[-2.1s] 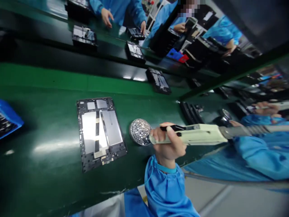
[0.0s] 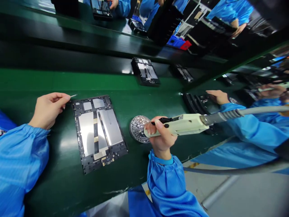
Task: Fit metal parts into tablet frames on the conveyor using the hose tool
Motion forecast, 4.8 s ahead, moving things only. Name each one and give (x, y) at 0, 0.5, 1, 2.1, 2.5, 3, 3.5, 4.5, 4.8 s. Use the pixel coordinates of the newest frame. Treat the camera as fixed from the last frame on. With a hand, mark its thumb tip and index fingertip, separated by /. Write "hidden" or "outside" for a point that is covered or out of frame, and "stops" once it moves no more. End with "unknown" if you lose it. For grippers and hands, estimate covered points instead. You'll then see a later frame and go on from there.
cream electric screwdriver with hose: (180, 125) (187, 134) (140, 122) (71, 72) (72, 74) (82, 64) (221, 116) (177, 113) (172, 112)
open black tablet frame: (98, 133) (98, 133) (98, 133) (98, 133) (98, 133) (98, 133) (93, 121) (25, 62) (25, 62)
open black tablet frame: (146, 71) (146, 71) (146, 71) (146, 71) (146, 71) (146, 71) (146, 71) (104, 66) (104, 65)
small metal bracket: (74, 96) (77, 99) (80, 103) (81, 104) (80, 103) hidden hidden hidden hidden
left hand: (72, 98)/(69, 99) (71, 101)/(72, 102) (76, 102)/(77, 105) (79, 105)/(81, 105) (78, 105)/(80, 106) (73, 101)/(72, 105) (99, 144)/(109, 132) (97, 62)/(92, 63) (96, 56)/(92, 59)
right hand: (156, 121)/(154, 122) (172, 123)/(166, 123) (122, 111)/(121, 110) (51, 78)/(60, 84) (51, 79)/(61, 85) (30, 63)/(47, 69) (185, 109)/(170, 103) (156, 108)/(155, 113) (152, 108)/(151, 113)

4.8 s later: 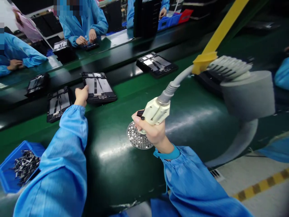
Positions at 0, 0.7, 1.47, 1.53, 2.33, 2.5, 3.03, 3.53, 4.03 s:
cream electric screwdriver with hose: (154, 113) (153, 114) (114, 183) (109, 186) (91, 184) (92, 183) (91, 184) (165, 141) (164, 117)
open black tablet frame: (98, 87) (101, 142) (106, 148) stops
left hand: (89, 85)/(88, 87) (87, 142)/(84, 138) (51, 153)/(46, 154) (53, 153)/(47, 153) unknown
right hand: (132, 115)/(135, 119) (130, 117)/(136, 120) (97, 176)/(101, 166) (91, 181)/(96, 171) (87, 179)/(89, 175) (87, 179)/(90, 175) (86, 180)/(89, 179) (136, 138)/(134, 137) (139, 118)/(140, 118)

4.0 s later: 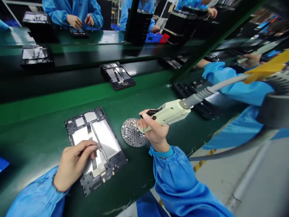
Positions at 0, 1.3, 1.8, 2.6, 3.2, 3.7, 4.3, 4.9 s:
cream electric screwdriver with hose: (166, 115) (163, 114) (169, 121) (122, 117) (57, 97) (58, 97) (108, 64) hidden
open black tablet frame: (96, 148) (96, 148) (96, 148) (96, 148) (96, 148) (96, 148) (99, 149) (33, 101)
small metal bracket: (99, 146) (65, 123) (67, 119) (76, 122) (77, 120) (78, 120) hidden hidden
left hand: (94, 144)/(98, 146) (65, 123)/(61, 123) (67, 117)/(65, 122) (72, 121)/(73, 123) (74, 121)/(77, 122) (74, 121)/(78, 121) (82, 148)/(78, 153) (1, 102)/outside
right hand: (142, 115)/(141, 115) (139, 114)/(140, 118) (149, 116)/(148, 115) (94, 120)/(99, 119) (36, 104)/(49, 108) (39, 106)/(52, 111) (54, 54)/(68, 70) unknown

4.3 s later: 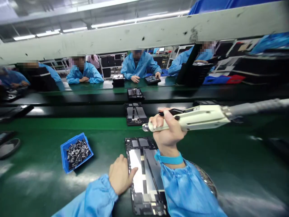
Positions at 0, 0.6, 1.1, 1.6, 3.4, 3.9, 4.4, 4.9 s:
cream electric screwdriver with hose: (192, 119) outside (287, 172) (257, 170) (205, 203) (176, 199) outside (253, 180)
open black tablet frame: (146, 175) (110, 117) (100, 110) (87, 114) stops
open black tablet frame: (136, 113) (136, 113) (136, 113) (138, 113) (146, 173) stops
left hand: (132, 164)/(127, 168) (104, 116)/(99, 112) (107, 105)/(103, 103) (126, 107)/(123, 108) (86, 146)/(83, 145) unknown
right hand: (166, 111)/(162, 114) (267, 144)/(233, 137) unknown

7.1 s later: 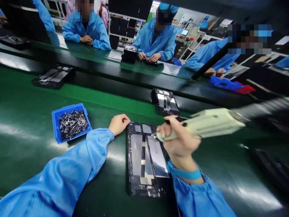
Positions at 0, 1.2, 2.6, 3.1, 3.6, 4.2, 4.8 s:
cream electric screwdriver with hose: (203, 125) (174, 101) (288, 187) (246, 169) (235, 163) (234, 163) (262, 216)
open black tablet frame: (166, 101) (166, 101) (166, 101) (166, 100) (166, 99) (163, 151) (148, 161)
left hand: (128, 121)/(129, 123) (126, 119)/(127, 122) (139, 96)/(131, 96) unknown
right hand: (169, 117)/(167, 121) (151, 96)/(149, 99) (245, 167)/(235, 163) (218, 154)/(213, 153) (208, 150)/(204, 150) (203, 149)/(202, 157) (204, 192)/(191, 180)

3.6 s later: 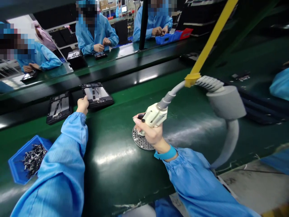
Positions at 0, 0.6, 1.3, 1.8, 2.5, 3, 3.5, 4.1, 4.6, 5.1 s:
cream electric screwdriver with hose: (153, 117) (152, 117) (123, 158) (110, 163) hidden hidden (161, 156) (155, 114) (152, 116) (134, 127)
open black tablet frame: (97, 95) (104, 140) (111, 151) stops
small metal bracket: hidden hidden hidden hidden hidden hidden hidden (101, 139) (89, 128) (96, 129)
left hand: (89, 93)/(89, 97) (92, 146)/(90, 143) (56, 150)/(53, 150) (50, 147)/(49, 147) (110, 145)/(113, 146) (114, 153)/(115, 156) (117, 153)/(119, 157) (99, 137)/(97, 138) (86, 126)/(85, 127) (93, 131)/(94, 132)
right hand: (133, 119)/(135, 119) (132, 120)/(137, 125) (107, 160)/(108, 155) (99, 166)/(102, 166) unknown

